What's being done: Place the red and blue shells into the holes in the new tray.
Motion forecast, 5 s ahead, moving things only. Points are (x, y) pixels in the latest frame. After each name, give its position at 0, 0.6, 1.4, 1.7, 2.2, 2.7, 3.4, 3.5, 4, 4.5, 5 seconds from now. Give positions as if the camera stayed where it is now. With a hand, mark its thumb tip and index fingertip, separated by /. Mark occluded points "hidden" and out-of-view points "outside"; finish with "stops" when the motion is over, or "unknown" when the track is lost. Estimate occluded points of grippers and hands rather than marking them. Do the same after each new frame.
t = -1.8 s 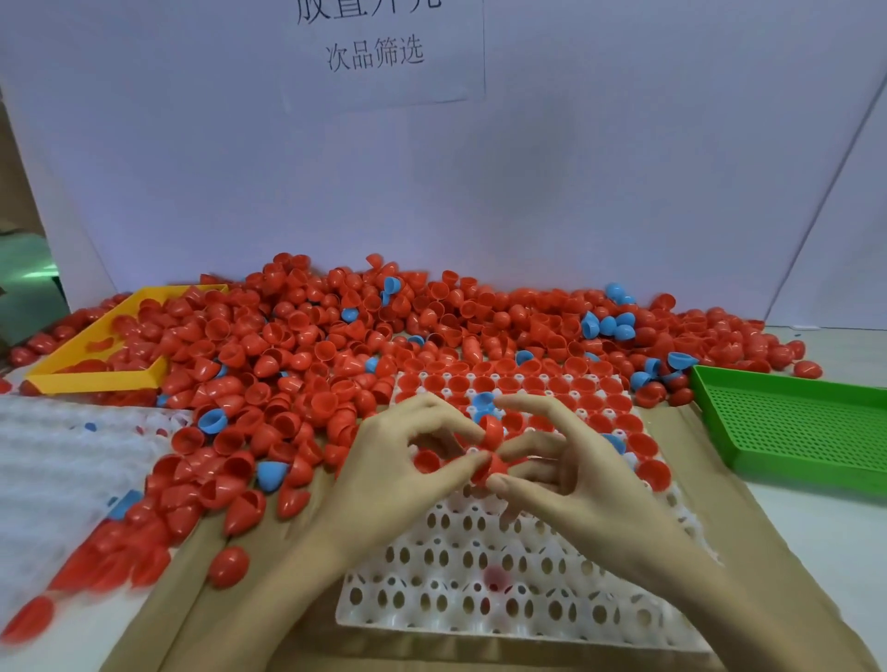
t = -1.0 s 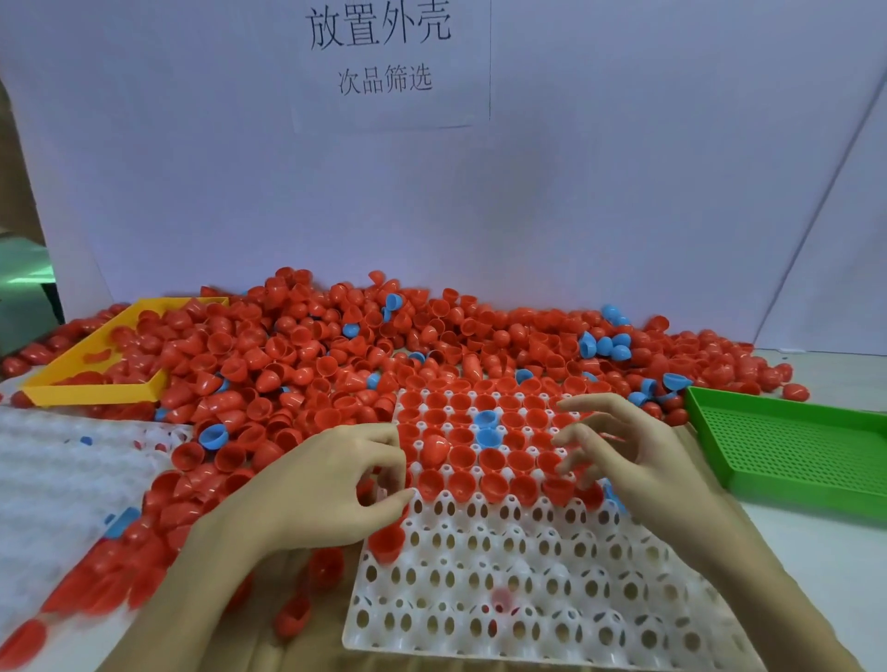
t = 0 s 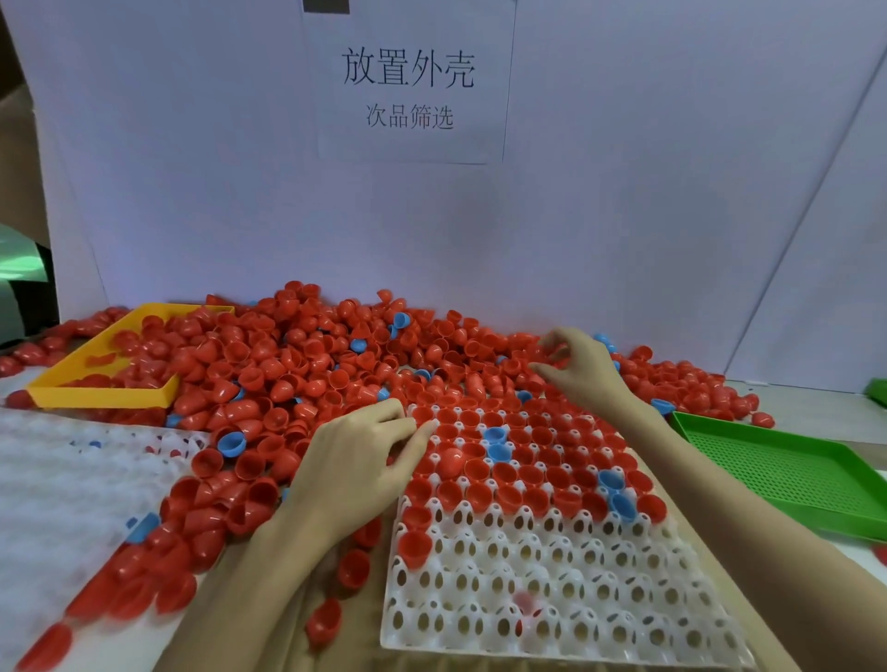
red hinged egg shell: (552, 360) (476, 456) (461, 498) (449, 520) (451, 539) stops
red hinged egg shell: hidden hidden hidden hidden hidden (476, 368) (447, 408) (454, 430) (459, 437) (459, 449) (491, 514)
left hand: (431, 418)/(407, 457) (478, 467)/(482, 432) (430, 472)/(462, 477) (426, 477)/(456, 509) (426, 478)/(446, 508) (411, 468)/(445, 498) (440, 429)/(445, 385) (450, 438)/(451, 401) (448, 441)/(471, 429) (451, 463)/(480, 458) (431, 444)/(454, 440)
right hand: (533, 364)/(543, 350) (491, 485)/(475, 441) (466, 530)/(457, 513) (448, 559)/(442, 543) (496, 390)/(484, 388) (506, 372)/(466, 355) (473, 408)/(458, 408) (473, 430)/(460, 430) (490, 456)/(483, 445) (470, 473)/(469, 427) (475, 526)/(485, 519)

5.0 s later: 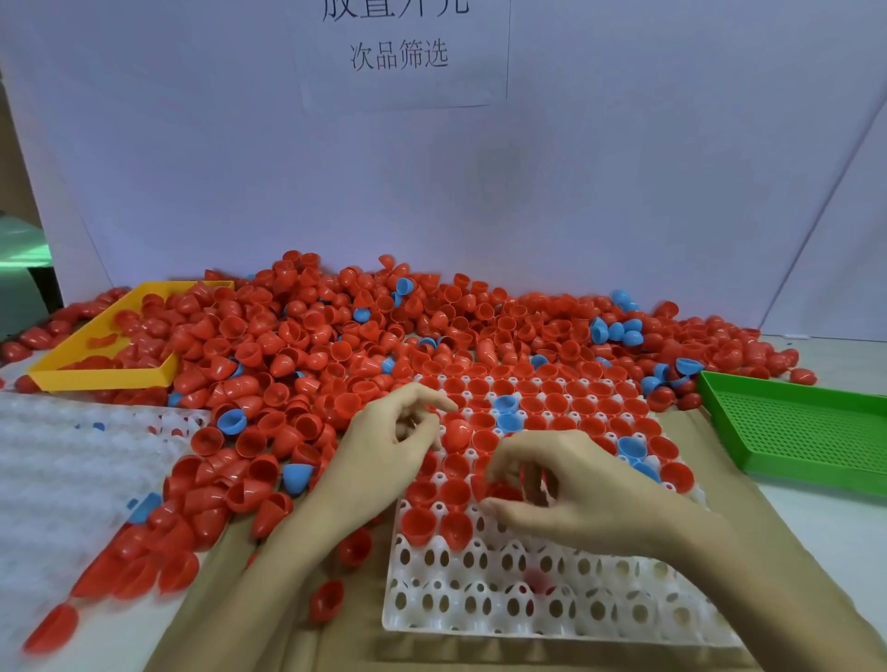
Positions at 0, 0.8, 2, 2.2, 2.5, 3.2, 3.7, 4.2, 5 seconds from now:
red hinged egg shell: (496, 489) (491, 518) stops
red hinged egg shell: hidden hidden hidden hidden hidden (570, 432) (532, 444) (527, 443) (520, 433)
left hand: (434, 416)/(457, 411) (495, 511)/(495, 499) (486, 467)/(482, 484) (482, 460)/(477, 480) (482, 462)/(481, 480) (535, 500)/(522, 443) (522, 469)/(514, 435) (516, 462)/(518, 436) (495, 428)/(515, 450)
right hand: (480, 501)/(492, 494) (546, 392)/(543, 397) (632, 356)/(610, 336) (620, 357)/(611, 345) (633, 326)/(624, 319) (570, 409)/(545, 407) (551, 440)/(528, 423) (540, 447)/(539, 442) (536, 447)/(522, 428)

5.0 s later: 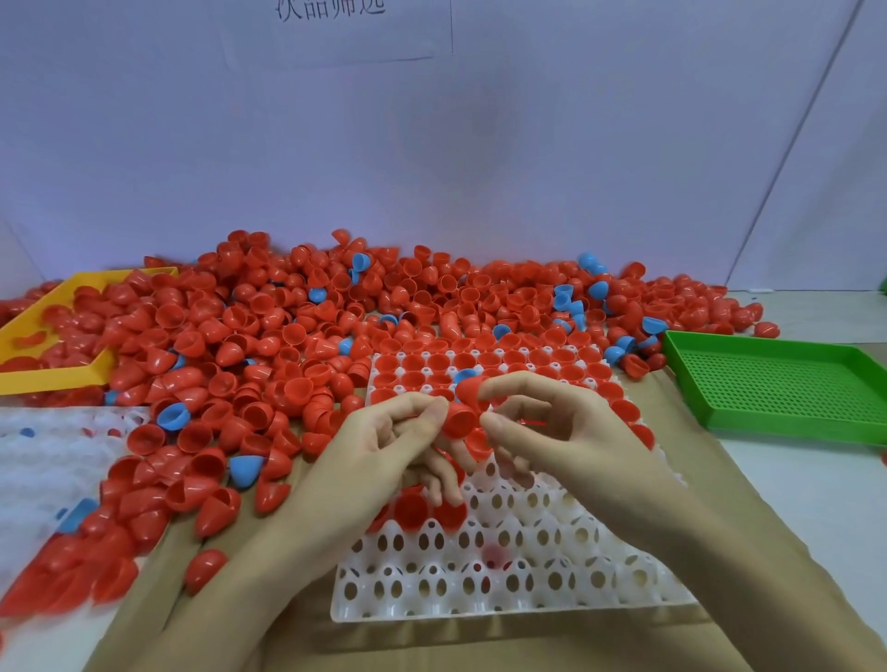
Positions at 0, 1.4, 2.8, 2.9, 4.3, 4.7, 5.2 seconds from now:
red hinged egg shell: (466, 407) (473, 434) (485, 494) stops
red hinged egg shell: hidden hidden (526, 315) (526, 310) (400, 398) (420, 402) (458, 407)
left hand: (441, 404)/(467, 425) (457, 438)/(470, 422) (414, 408)/(430, 375) (407, 404)/(428, 373) (402, 398)/(400, 369) (424, 407)/(420, 377) (446, 421)/(444, 383)
right hand: (485, 421)/(471, 402) (501, 410)/(483, 393) (542, 323)/(516, 319) (531, 313)/(522, 303) (497, 307)/(509, 266) (458, 447)/(441, 390) (478, 437)/(464, 394)

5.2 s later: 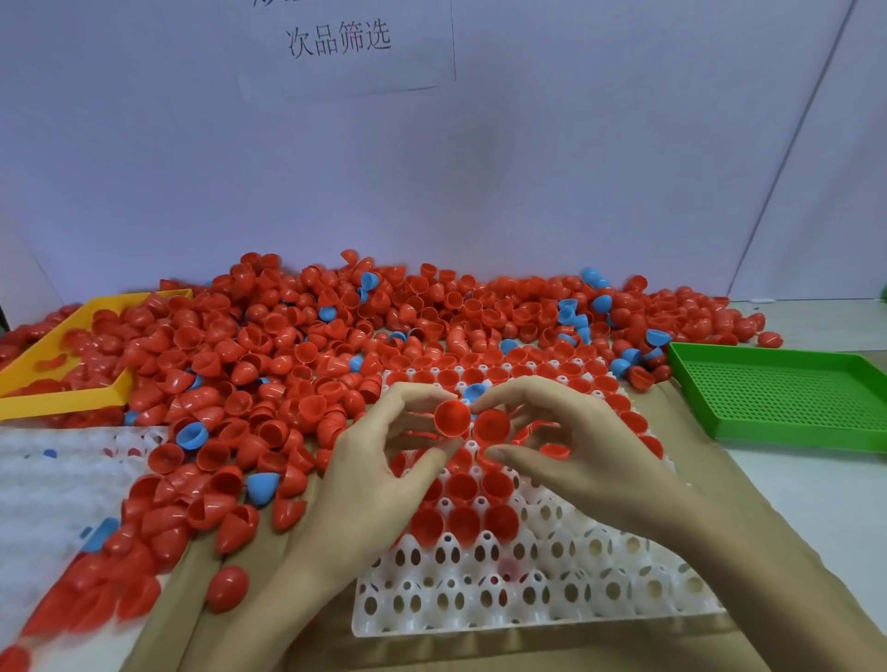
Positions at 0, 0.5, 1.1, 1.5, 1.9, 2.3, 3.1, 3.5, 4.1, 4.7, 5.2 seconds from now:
red hinged egg shell: (471, 423) (479, 423) (469, 426) (475, 448) (514, 471) (540, 504) stops
red plastic egg shell: hidden hidden hidden hidden hidden (430, 431) (431, 429) (485, 438) (337, 422) hidden hidden
left hand: (459, 436)/(457, 399) (468, 438)/(470, 418) (451, 408)/(460, 420) (464, 436)/(463, 413) (472, 448)/(476, 445) (509, 519)/(509, 522) (437, 441)/(450, 440) (485, 478)/(493, 457) (353, 408)/(357, 397) (371, 390)/(374, 396) (426, 398)/(414, 366)
right hand: (491, 451)/(476, 409) (517, 397)/(491, 448) (486, 440)/(472, 395) (481, 455)/(473, 433) (524, 473)/(518, 470) (538, 492)/(538, 494) (520, 447)/(523, 471) (492, 444)/(487, 410) (505, 424)/(490, 413) (539, 402)/(518, 403) (542, 397)/(522, 392)

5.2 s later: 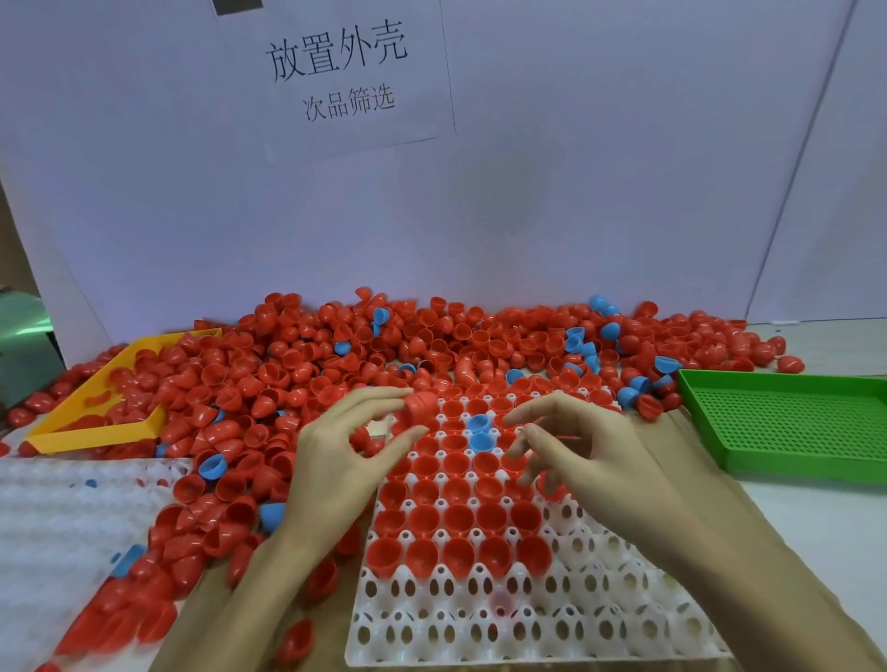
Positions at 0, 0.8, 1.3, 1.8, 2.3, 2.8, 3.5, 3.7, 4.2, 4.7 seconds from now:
red plastic egg shell: (420, 412) (495, 453) (299, 419) hidden hidden hidden hidden hidden hidden hidden
red hinged egg shell: hidden hidden hidden hidden (450, 305) (484, 439) (438, 449) (440, 444) (453, 454) (552, 490)
left hand: (422, 431)/(411, 400) (497, 472)/(495, 448) (316, 415)/(301, 405) (440, 350)/(437, 331) (456, 330)/(449, 318) (486, 467)/(476, 414) (468, 463)/(450, 406) (455, 440)/(457, 419) (462, 441)/(485, 472) (471, 470)/(484, 476)
right hand: (533, 430)/(512, 425) (488, 457)/(490, 435) (507, 437)/(498, 425) (525, 433)/(509, 428) (531, 426)/(513, 425) (499, 445)/(489, 413) (488, 475)/(482, 439) (506, 437)/(484, 435) (484, 468)/(475, 439) (565, 491)/(556, 482)

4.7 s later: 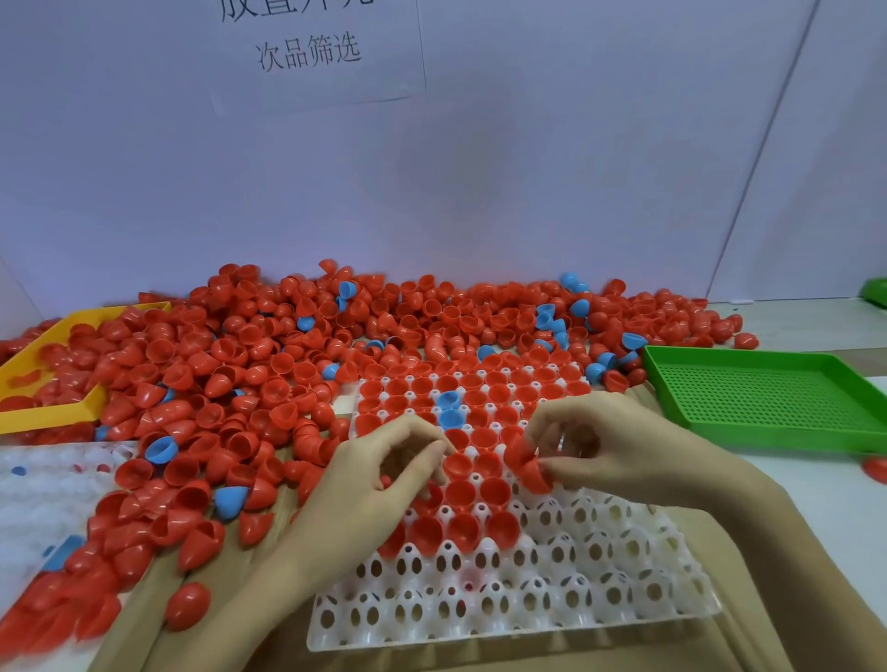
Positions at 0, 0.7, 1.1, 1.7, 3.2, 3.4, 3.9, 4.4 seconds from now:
red hinged egg shell: (528, 466) (538, 510) (538, 510) (498, 511) stops
blue hinged egg shell: hidden hidden hidden (598, 368) (438, 433) (441, 436) (457, 429) (461, 432)
left hand: (441, 447)/(454, 452) (515, 556)/(539, 500) (514, 559)/(535, 511) (483, 507)/(502, 483) (423, 432)/(437, 414) (426, 432)/(441, 413) (435, 437)/(440, 410) (436, 438)/(444, 424)
right hand: (536, 465)/(527, 456) (539, 504)/(539, 498) (513, 474)/(524, 498) (599, 377)/(578, 357) (515, 369)/(519, 333) (520, 372)/(503, 355) (472, 448)/(463, 412) (477, 419)/(468, 449)

